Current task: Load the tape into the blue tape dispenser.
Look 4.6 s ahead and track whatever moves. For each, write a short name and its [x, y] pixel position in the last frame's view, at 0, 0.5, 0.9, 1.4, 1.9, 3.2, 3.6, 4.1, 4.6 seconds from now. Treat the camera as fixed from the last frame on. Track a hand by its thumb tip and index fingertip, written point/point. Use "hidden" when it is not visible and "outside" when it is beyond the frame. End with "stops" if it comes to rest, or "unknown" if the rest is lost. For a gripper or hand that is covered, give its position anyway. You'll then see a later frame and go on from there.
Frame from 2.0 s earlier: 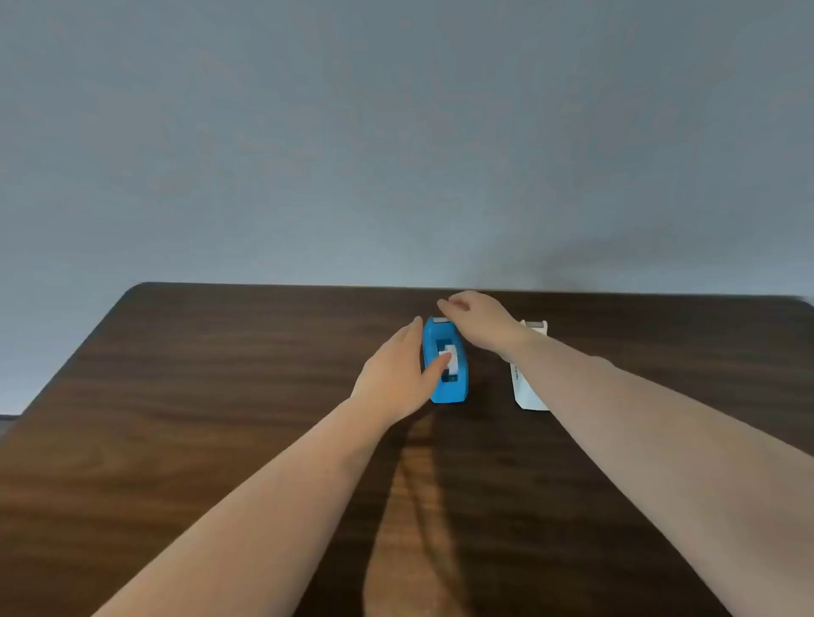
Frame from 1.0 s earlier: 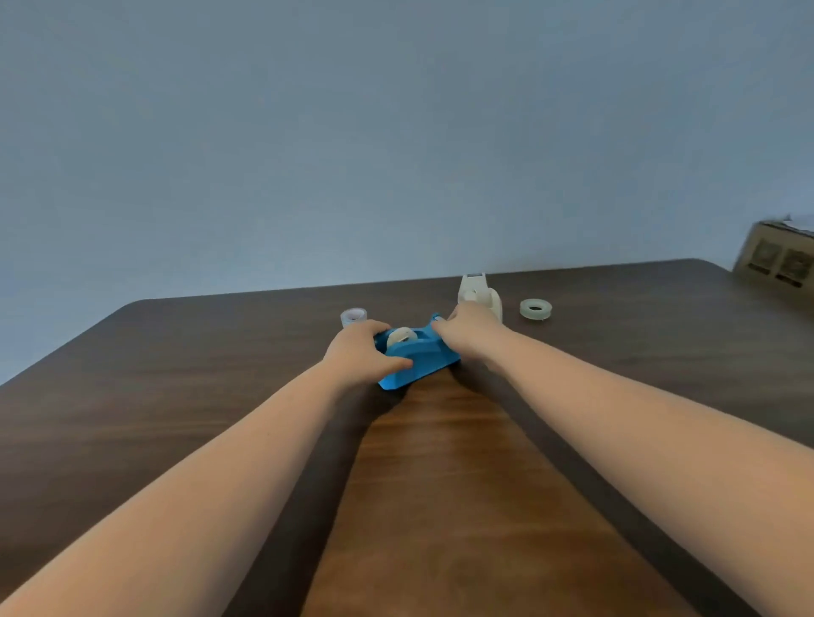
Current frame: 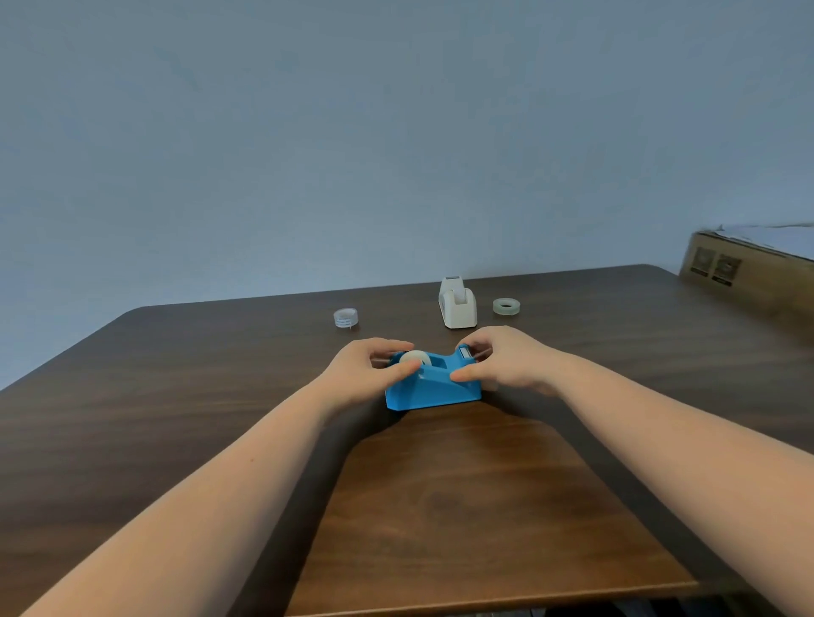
white plastic ring with small holes: [415, 361] [418, 359] [412, 339] [430, 328] [408, 333] [365, 395] stops
small white spindle: hidden hidden [413, 338] [431, 328] [437, 316] [426, 307] [427, 311] [421, 303] [414, 299]
striped tape roll: [346, 318] [346, 318] [346, 318] [346, 318] hidden [349, 317] [363, 312] [382, 305] [403, 309]
left hand: [420, 357]/[416, 342] [417, 348]/[423, 345] [406, 323]/[412, 319] [423, 314]/[429, 313] [402, 323]/[405, 321] [352, 307]/[340, 301] [361, 314]/[349, 302] [388, 278]/[383, 291] [406, 281]/[402, 290]
right hand: [448, 373]/[449, 351] [451, 373]/[452, 349] [453, 330]/[452, 330] [442, 314]/[427, 321] [438, 315]/[434, 303] [426, 304]/[424, 292] [427, 309]/[425, 299] [421, 303]/[419, 291] [416, 295]/[413, 282]

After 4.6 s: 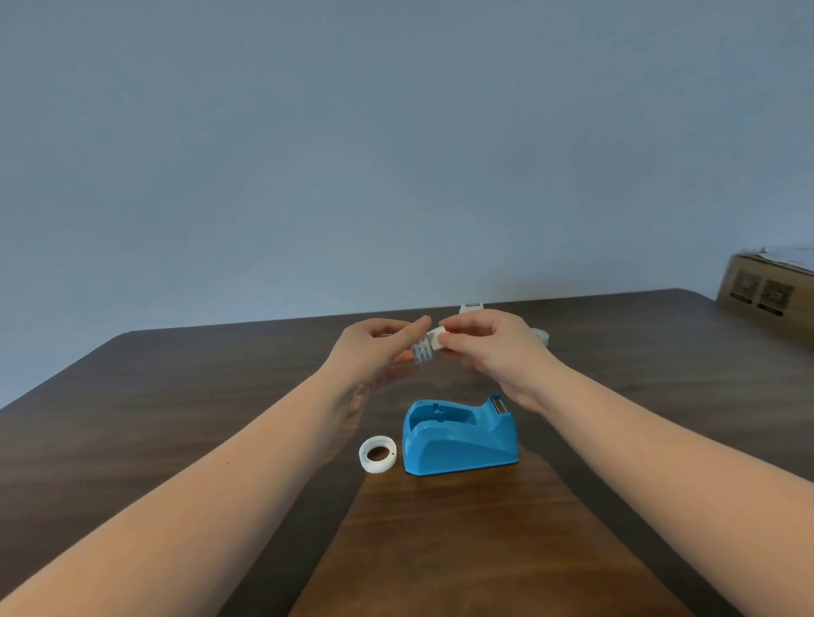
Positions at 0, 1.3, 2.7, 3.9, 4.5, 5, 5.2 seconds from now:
small white spindle: [436, 338] hidden [431, 368] [438, 399] hidden hidden hidden
striped tape roll: [422, 349] [439, 358] [431, 369] [437, 400] [438, 409] stops
left hand: [429, 319]/[422, 326] [443, 350]/[439, 335] [440, 371]/[424, 355] [452, 401]/[434, 389] [446, 408]/[435, 395] [447, 419]/[447, 389] [447, 423]/[441, 377]
right hand: [439, 335]/[435, 317] [444, 356]/[434, 343] [451, 359]/[446, 352] [458, 384]/[455, 363] [460, 392]/[454, 377] stops

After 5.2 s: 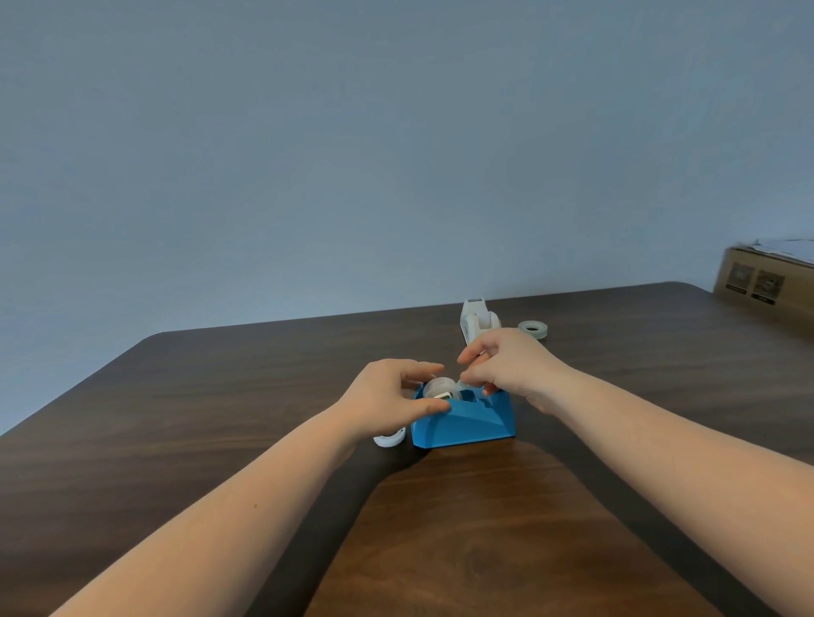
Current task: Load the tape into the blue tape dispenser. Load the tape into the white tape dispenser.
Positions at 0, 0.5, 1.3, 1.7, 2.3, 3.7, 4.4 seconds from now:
blue tape dispenser: [463, 419] [462, 417] [463, 416] [462, 417] [463, 416] [434, 409] [408, 371]
white plastic ring with small holes: [389, 436] [389, 436] [389, 436] [389, 436] [389, 436] [388, 421] [363, 382]
striped tape roll: [441, 389] [445, 390] [444, 390] [443, 389] [443, 390] [434, 396] [407, 360]
left hand: [449, 400]/[444, 361] [449, 403]/[436, 367] [447, 404]/[435, 368] [446, 405]/[434, 369] [447, 403]/[434, 368] [398, 427]/[384, 400] [371, 379]/[356, 361]
right hand: [462, 375]/[457, 361] [493, 366]/[488, 349] [545, 371]/[538, 357] [548, 385]/[541, 370] [517, 405]/[507, 392] [431, 443]/[439, 387] [410, 395]/[417, 345]

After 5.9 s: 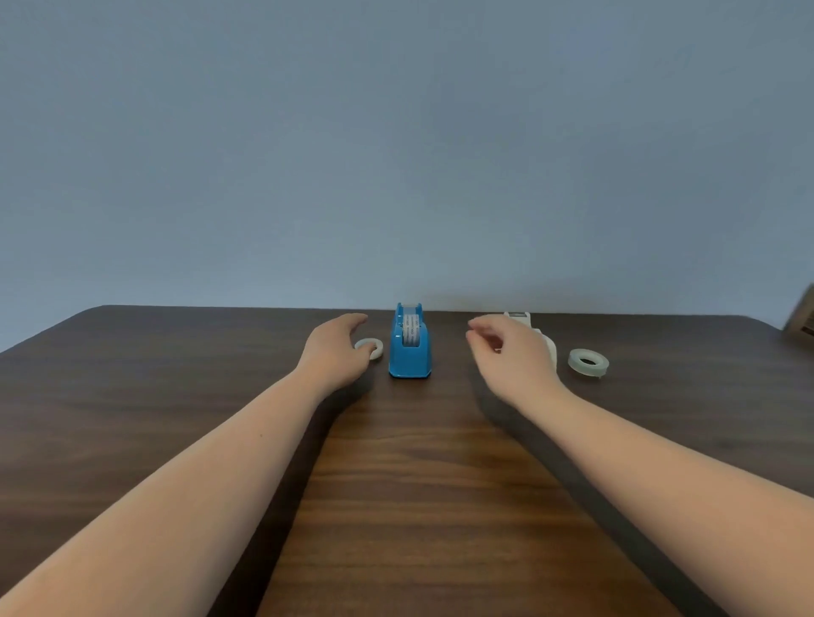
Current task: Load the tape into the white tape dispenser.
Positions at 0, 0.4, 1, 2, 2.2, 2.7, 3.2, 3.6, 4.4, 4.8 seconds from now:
white tape dispenser: [537, 338] [537, 338] [530, 354] [551, 437] [550, 462] [547, 491] stops
empty white tape core: hidden hidden [533, 344] [531, 405] [528, 424] [522, 448] [532, 452] [531, 447] [563, 416] [569, 394]
small white spindle: hidden hidden hidden [534, 414] [530, 433] [522, 457] hidden hidden [560, 430] [561, 417]
left hand: [371, 342]/[363, 311] [454, 321]/[447, 298] [532, 355]/[509, 331] [555, 448]/[533, 402] [547, 473]/[535, 422] [536, 495]/[534, 446] [537, 446]/[535, 430] [534, 435]/[532, 426] [557, 401]/[555, 394] [563, 405]/[544, 387]
right hand: [472, 330]/[468, 319] [533, 306]/[534, 308] [518, 283]/[519, 305] [576, 418]/[574, 364] [580, 463]/[558, 394] [580, 489]/[560, 431] [583, 494]/[565, 436] [585, 494]/[566, 434] [568, 408]/[553, 399] [567, 411]/[569, 402]

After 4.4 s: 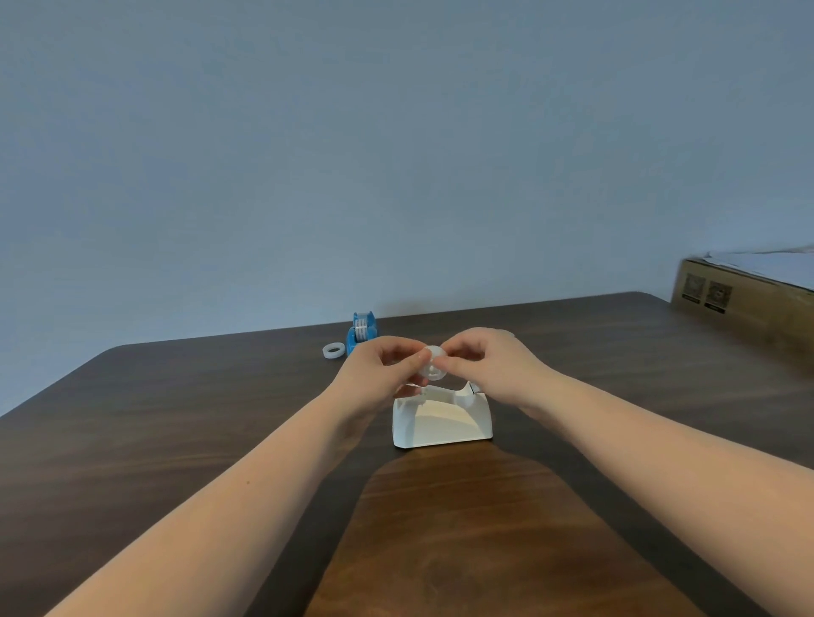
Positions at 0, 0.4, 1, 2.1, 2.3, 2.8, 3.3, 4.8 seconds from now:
empty white tape core: [435, 361] [436, 347] [456, 338] [514, 415] stops
small white spindle: [434, 370] [434, 362] [434, 350] [444, 348] [444, 347] [436, 348] [432, 349] [413, 338]
clear tape roll: [499, 339] [499, 339] [499, 339] [499, 339] [499, 339] [493, 338] [477, 324] [424, 339]
left hand: [427, 351]/[432, 350] [431, 353]/[426, 347] [437, 355]/[427, 346] [443, 344]/[439, 331] [445, 344]/[439, 330] [437, 347]/[433, 334] [433, 347]/[430, 335] [418, 339]/[419, 327]
right hand: [433, 354]/[431, 353] [430, 356]/[436, 352] [450, 346]/[456, 350] [503, 347]/[509, 336] [489, 342]/[495, 325] [481, 341]/[492, 325] [464, 313]/[468, 307] [418, 329]/[403, 333]

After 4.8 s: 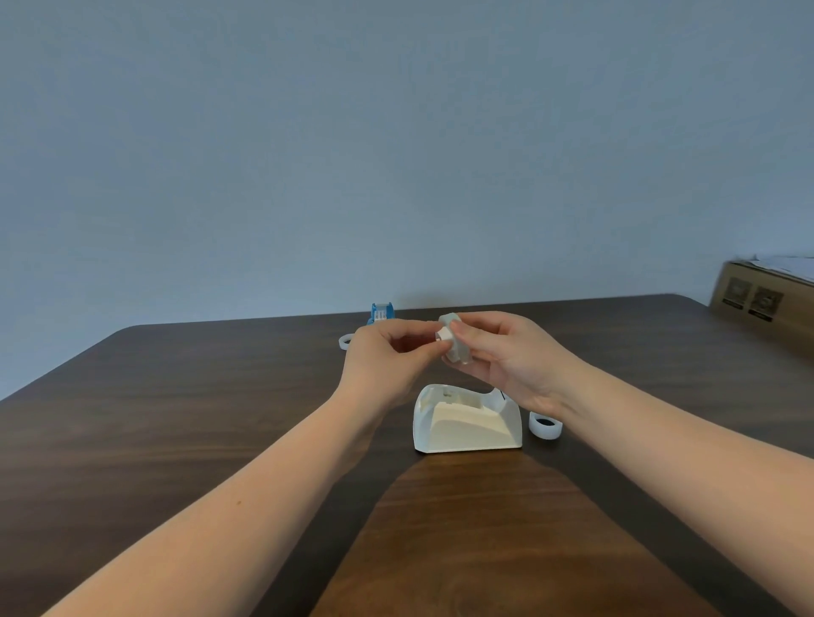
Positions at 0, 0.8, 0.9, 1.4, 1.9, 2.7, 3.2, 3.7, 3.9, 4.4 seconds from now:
small white spindle: [444, 336] [445, 350] [446, 359] [450, 369] [449, 363] [448, 375] [451, 378] [448, 386] hidden hidden
clear tape roll: [454, 337] [450, 350] [450, 359] [451, 368] [451, 366] [450, 373] [450, 379] [447, 385] [445, 386] [443, 390]
left hand: [449, 337]/[450, 324] [459, 356]/[455, 333] [460, 364]/[461, 338] [466, 368]/[464, 346] [466, 364]/[461, 350] [460, 376]/[452, 366] [462, 378]/[452, 363] [460, 388]/[452, 372] [458, 391]/[452, 376] [458, 396]/[448, 381]
right hand: [449, 326]/[432, 330] [449, 329]/[433, 353] [446, 339]/[435, 363] [443, 343]/[431, 368] [452, 360]/[436, 367] [457, 391]/[448, 360] [471, 360]/[459, 356] [470, 370]/[458, 357] [468, 376]/[455, 362] [463, 383]/[450, 369]

